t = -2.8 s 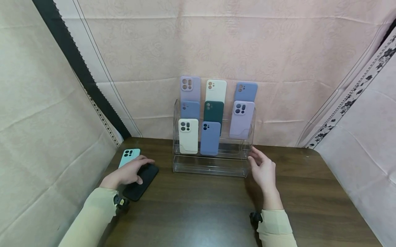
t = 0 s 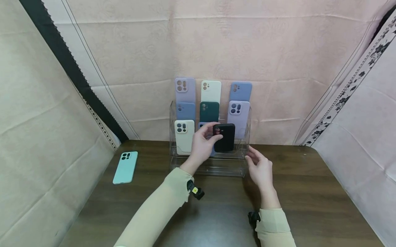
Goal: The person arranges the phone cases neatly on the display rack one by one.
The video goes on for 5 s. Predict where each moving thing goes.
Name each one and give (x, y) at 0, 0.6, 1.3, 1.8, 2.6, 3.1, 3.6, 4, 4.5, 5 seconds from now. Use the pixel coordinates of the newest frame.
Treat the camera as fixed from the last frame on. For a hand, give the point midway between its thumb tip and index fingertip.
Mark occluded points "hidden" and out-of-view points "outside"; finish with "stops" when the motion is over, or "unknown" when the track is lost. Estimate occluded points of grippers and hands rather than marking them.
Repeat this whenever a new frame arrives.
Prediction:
black phone case: (224, 137) (233, 137) (231, 135) (236, 138) stops
left hand: (220, 130) (227, 126) (224, 123) (228, 125) (229, 129) (225, 134) (196, 150) (158, 164) (119, 163) (117, 168)

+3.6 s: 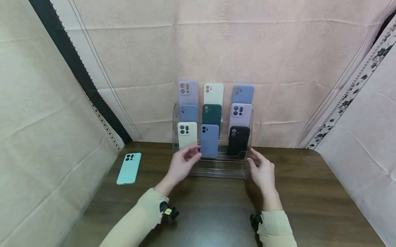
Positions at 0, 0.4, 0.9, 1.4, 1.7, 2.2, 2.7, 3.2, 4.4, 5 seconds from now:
turquoise phone case: (129, 168) (129, 168) (129, 168) (129, 168) (129, 168) (129, 168) (130, 168) (133, 169) (132, 163) (160, 157)
left hand: (199, 151) (161, 165) (123, 164) (121, 168) (122, 168) (124, 169) (126, 167) (126, 173) (131, 169) (159, 160)

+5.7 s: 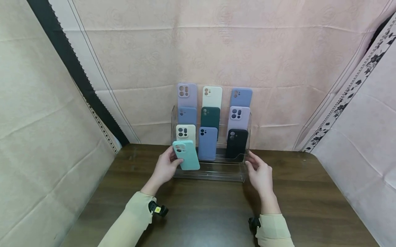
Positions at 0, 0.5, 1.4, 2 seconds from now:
left hand: (182, 154) (180, 158) (177, 153) (174, 148)

